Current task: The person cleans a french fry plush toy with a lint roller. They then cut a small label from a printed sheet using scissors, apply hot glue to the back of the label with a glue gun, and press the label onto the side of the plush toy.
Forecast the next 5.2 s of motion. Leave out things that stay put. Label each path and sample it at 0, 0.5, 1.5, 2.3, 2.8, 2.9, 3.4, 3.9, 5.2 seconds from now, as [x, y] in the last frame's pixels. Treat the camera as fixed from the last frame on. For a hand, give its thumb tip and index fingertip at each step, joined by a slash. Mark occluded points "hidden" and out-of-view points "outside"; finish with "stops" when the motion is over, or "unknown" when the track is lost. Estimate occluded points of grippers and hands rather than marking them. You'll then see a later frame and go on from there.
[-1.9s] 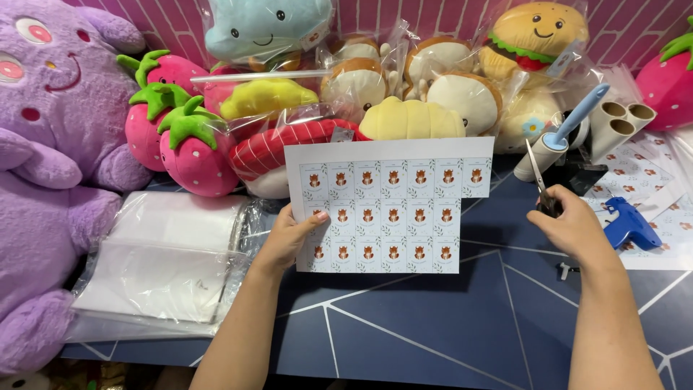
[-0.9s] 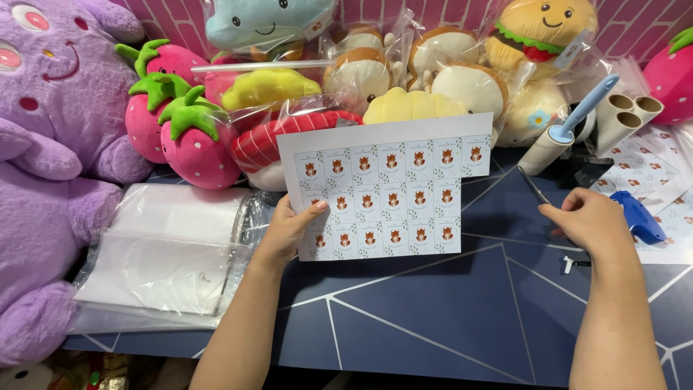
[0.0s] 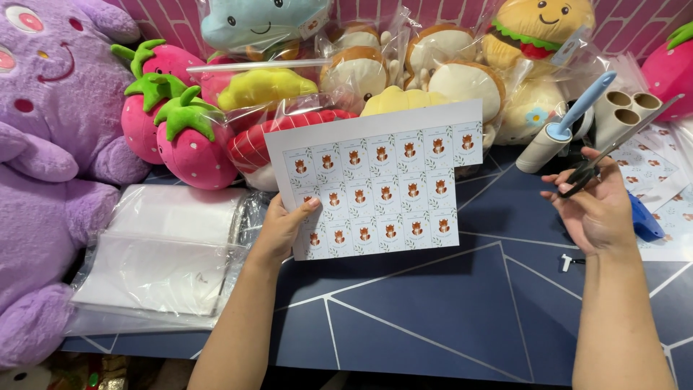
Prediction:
printed label sheet: [374, 185] [370, 179] [384, 194] [386, 200] stops
black-handled scissors: [599, 160] [484, 201] [473, 196] stops
left hand: [316, 200]/[314, 182] [310, 194]/[305, 190] [327, 201]/[322, 194] [330, 204]/[326, 196] stops
right hand: [560, 189]/[585, 152] [465, 239]/[461, 206] [444, 239]/[450, 208] [436, 234]/[447, 211] stops

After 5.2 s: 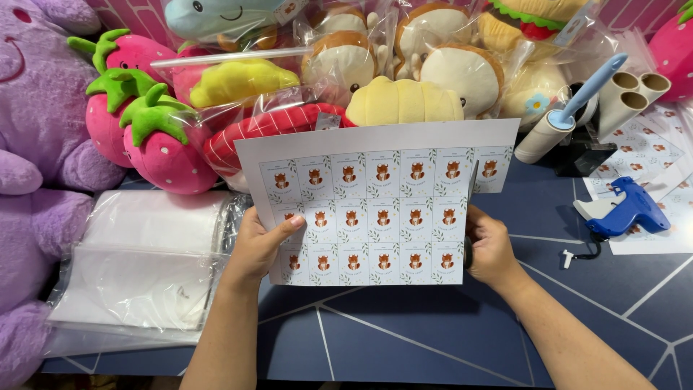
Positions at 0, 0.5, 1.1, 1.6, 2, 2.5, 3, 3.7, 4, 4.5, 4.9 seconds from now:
printed label sheet: [369, 206] [368, 204] [366, 204] [372, 214] [371, 214] [371, 214] [372, 215] [375, 221] stops
left hand: [305, 216]/[304, 204] [308, 212]/[306, 205] [307, 212]/[303, 202] [312, 220]/[310, 210] [314, 220]/[310, 211] [313, 220]/[310, 211] [313, 220]/[311, 211] [317, 223]/[312, 216] stops
right hand: [427, 237]/[441, 216] [426, 237]/[439, 213] [421, 232]/[435, 213] [428, 232]/[441, 214] [431, 230]/[442, 214] [435, 226]/[443, 210] [438, 226]/[448, 213] [443, 229]/[454, 215] [440, 228]/[456, 219] stops

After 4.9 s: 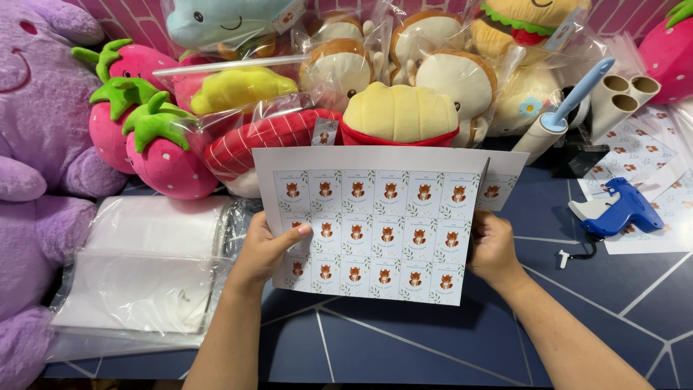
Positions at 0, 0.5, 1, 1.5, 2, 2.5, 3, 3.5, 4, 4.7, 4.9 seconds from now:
printed label sheet: [374, 223] [358, 204] [382, 286] [381, 176] [306, 136] [288, 131] [313, 141] [310, 139] [313, 141] [310, 136] [309, 136]
black-handled scissors: [478, 197] [496, 208] [477, 234] [507, 208] [478, 200] [444, 238] [438, 238] stops
left hand: [318, 226]/[313, 220] [288, 218]/[283, 196] [320, 258]/[332, 252] [341, 242]/[344, 228] [299, 209]/[300, 202] [285, 207]/[285, 200] [300, 217]/[301, 208] stops
right hand: [438, 226]/[453, 220] [477, 244]/[479, 212] [460, 272]/[459, 245] [465, 222]/[484, 202] [462, 241]/[456, 214] [437, 293]/[429, 259] [429, 283]/[423, 258] [430, 283]/[425, 257] [429, 283]/[425, 258] [423, 276]/[425, 256] [425, 275]/[427, 257]

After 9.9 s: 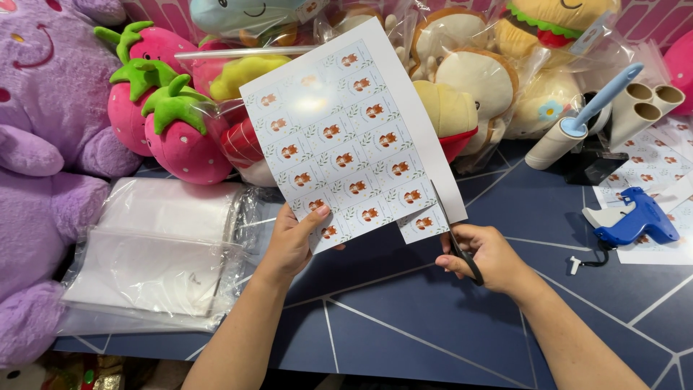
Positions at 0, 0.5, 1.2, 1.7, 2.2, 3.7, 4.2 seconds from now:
printed label sheet: [342, 134] [343, 134] [339, 135] [336, 140] [339, 142] [389, 279] [390, 272]
black-handled scissors: [449, 227] [453, 231] [655, 208] outside [686, 195] outside outside
left hand: [325, 205]/[326, 195] [325, 204]/[326, 195] [323, 204]/[321, 183] [323, 202]/[321, 193] [323, 203]/[321, 193] [347, 228]/[352, 207] [341, 222]/[344, 199]
right hand: [438, 261]/[445, 255] [440, 276]/[445, 254] [630, 243]/[621, 212] outside outside [470, 238]/[468, 240] [479, 234]/[473, 237]

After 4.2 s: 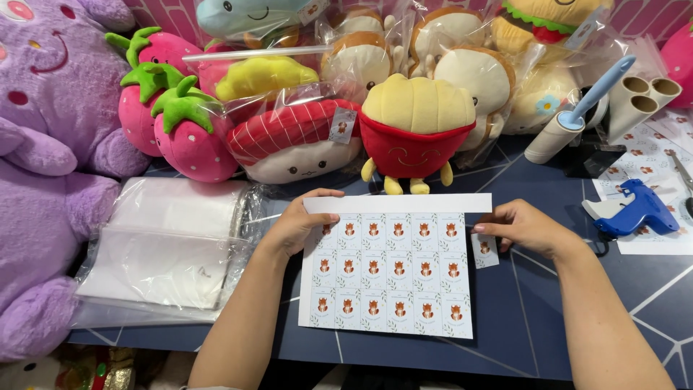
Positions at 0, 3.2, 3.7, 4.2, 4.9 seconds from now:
printed label sheet: [388, 268] outside stops
black-handled scissors: [686, 180] hidden hidden outside [680, 200]
left hand: [340, 220]/[344, 197] [341, 199]/[359, 200] stops

